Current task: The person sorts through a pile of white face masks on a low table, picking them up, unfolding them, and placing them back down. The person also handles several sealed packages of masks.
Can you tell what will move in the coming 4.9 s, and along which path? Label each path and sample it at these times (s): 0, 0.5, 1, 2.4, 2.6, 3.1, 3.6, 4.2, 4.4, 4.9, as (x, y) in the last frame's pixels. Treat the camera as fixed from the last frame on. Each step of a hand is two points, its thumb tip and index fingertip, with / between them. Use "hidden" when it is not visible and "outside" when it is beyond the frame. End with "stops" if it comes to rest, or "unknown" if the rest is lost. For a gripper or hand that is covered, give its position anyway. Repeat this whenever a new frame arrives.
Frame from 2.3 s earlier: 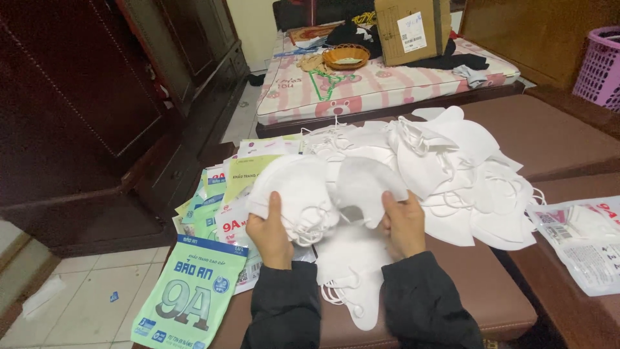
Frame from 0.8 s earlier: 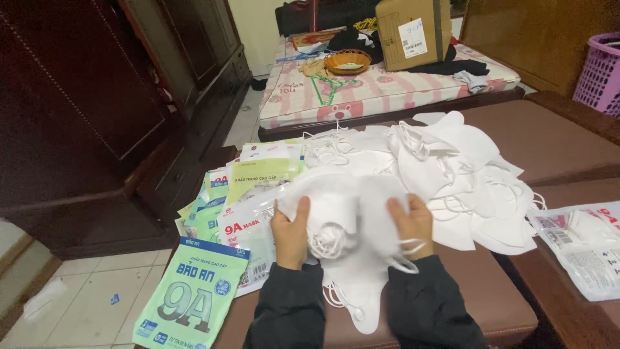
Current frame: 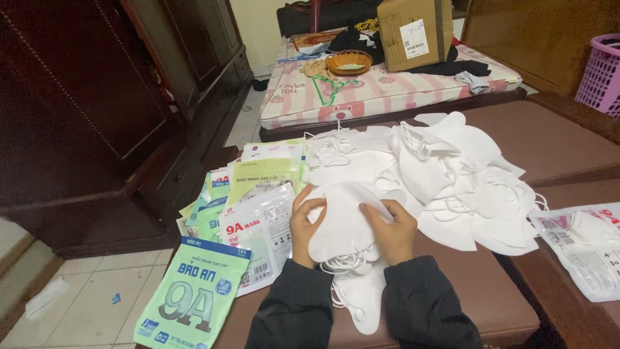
stack of white face masks: (344, 223) (346, 220) (311, 201) (343, 212) (342, 216) (340, 210) (341, 215) (336, 213) (347, 215) (334, 207)
white face mask: (360, 299) (360, 299) (360, 299) (394, 214) (380, 220) (403, 201) (364, 204) (378, 206) (364, 207) hidden
left hand: (328, 205)/(326, 204) (328, 205)/(324, 217) (296, 200)/(301, 205) (325, 201)/(327, 207) (320, 198)/(332, 206) (315, 197)/(322, 201) (340, 204)/(340, 204) (324, 196)/(323, 195) (324, 202)/(324, 202) (316, 195)/(316, 193)
right hand: (362, 206)/(371, 206) (377, 214)/(383, 204) (378, 306)/(374, 288) (410, 197)/(408, 193) (398, 201)/(395, 196) (419, 188)/(419, 185) (390, 194)/(390, 189) (405, 190)/(405, 186) (393, 200)/(393, 196) (400, 201)/(403, 196)

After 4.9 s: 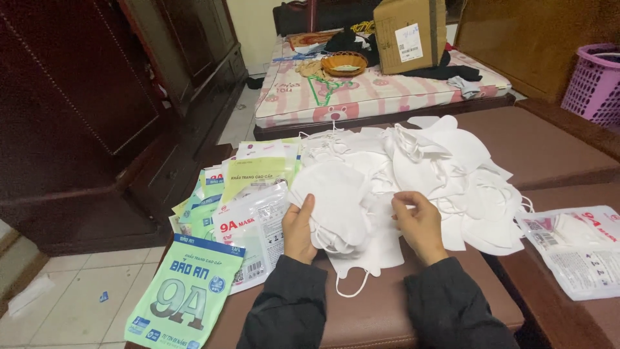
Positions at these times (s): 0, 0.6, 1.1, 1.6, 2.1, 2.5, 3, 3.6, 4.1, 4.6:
stack of white face masks: (329, 206) (309, 199) (332, 212) (327, 203) (314, 200) (315, 200) (327, 200) (358, 223) (358, 219) (339, 211)
white face mask: (360, 257) (366, 246) (362, 203) hidden hidden hidden hidden hidden hidden hidden
white face mask: hidden hidden (380, 243) (380, 243) (380, 243) (376, 240) (427, 202) (364, 219) (363, 213) (395, 212)
left hand: (312, 194)/(311, 192) (289, 193)/(291, 194) (320, 196)/(316, 193) (311, 194)/(307, 193) (295, 192)/(295, 195) (295, 194)/(295, 198) (309, 191)/(306, 191) (333, 200)/(331, 199) (333, 203)/(332, 203) (330, 204)/(298, 188)
right hand: (394, 200)/(396, 196) (378, 234)/(380, 227) (385, 206)/(391, 199) (383, 214)/(392, 210) (377, 248)/(382, 222) (372, 263)/(372, 248) (446, 207)/(443, 199) (392, 200)/(391, 192) (387, 204)/(396, 197) (413, 196)/(419, 186)

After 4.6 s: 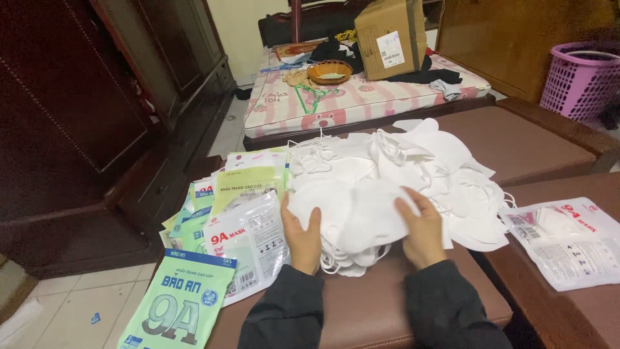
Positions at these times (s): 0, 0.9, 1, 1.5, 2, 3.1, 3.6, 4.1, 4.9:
stack of white face masks: (327, 218) (330, 224) (306, 214) (290, 210) (292, 211) (338, 225) (311, 218) (318, 219) (329, 225)
white face mask: hidden hidden hidden hidden hidden hidden (370, 252) (395, 212) (398, 199)
left hand: (318, 211)/(286, 197) (312, 210)/(292, 197) (291, 208)/(263, 195) (278, 208)/(275, 201) (279, 209)/(277, 201) (318, 210)/(314, 207) (292, 201)/(298, 205) (306, 205)/(310, 208) (305, 202)/(310, 206)
right hand: (398, 199)/(404, 189) (378, 210)/(380, 195) (369, 216)/(370, 205) (362, 223)/(372, 212) (387, 212)/(391, 210) (362, 225)/(362, 226) (370, 242)/(385, 224) (411, 206)/(417, 213) (422, 194)/(421, 200)

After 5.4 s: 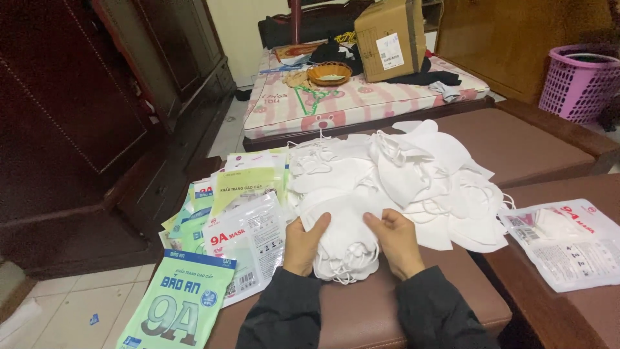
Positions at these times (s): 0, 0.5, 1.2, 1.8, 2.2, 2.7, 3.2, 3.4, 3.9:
stack of white face masks: (343, 233) (291, 214) (318, 223) (294, 213) (296, 211) (302, 215) (335, 229) (312, 217) (297, 215)
white face mask: hidden (345, 233) (356, 221) hidden hidden hidden hidden hidden hidden
white face mask: hidden hidden hidden (344, 239) (347, 242) (381, 206) (341, 226) hidden hidden
left hand: (325, 211)/(324, 210) (265, 199)/(279, 190) (303, 205)/(299, 201) (269, 203)/(274, 199) (270, 201)/(272, 197) (286, 199)/(275, 198) (321, 209)/(313, 205) (295, 204)/(290, 201) (278, 202)/(275, 199)
right hand: (367, 215)/(369, 218) (348, 242)/(365, 216) (372, 217)/(373, 215) (356, 228)/(366, 215) (358, 229)/(362, 219) (414, 197)/(415, 195) (375, 209)/(373, 208) (370, 214)/(377, 204) (355, 234)/(365, 214)

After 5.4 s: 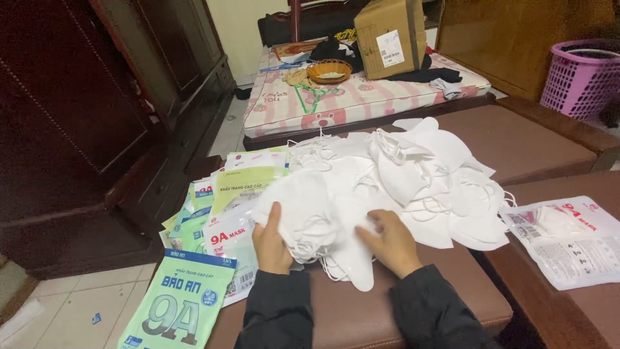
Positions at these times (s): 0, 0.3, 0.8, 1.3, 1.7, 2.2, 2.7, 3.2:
stack of white face masks: (298, 215) (300, 215) (323, 224) (336, 237) (336, 237) (306, 213) (306, 213) (334, 224)
white face mask: (354, 252) (354, 252) (361, 221) (340, 233) (338, 232) hidden hidden hidden
left hand: (282, 201)/(279, 200) (285, 200)/(277, 197) (316, 207)/(306, 202) (322, 213)/(311, 208) (315, 208)/(317, 210) (284, 204)/(283, 202) (281, 205)/(279, 202) (305, 210)/(305, 210)
right hand: (360, 228)/(371, 215) (364, 234)/(373, 225) (383, 205)/(386, 200) (358, 214)/(359, 212) (355, 214)/(355, 212) (375, 204)/(375, 201) (359, 225)/(370, 215) (367, 212)/(369, 216)

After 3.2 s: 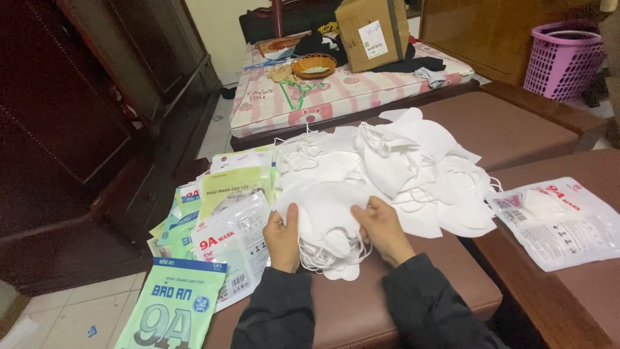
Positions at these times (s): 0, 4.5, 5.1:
stack of white face masks: (322, 221) (266, 206) (293, 192)
left hand: (292, 209)/(292, 209) (253, 207)/(252, 197) (277, 191)/(247, 179)
right hand: (354, 207)/(356, 210) (351, 184)/(354, 181) (348, 192)/(359, 181)

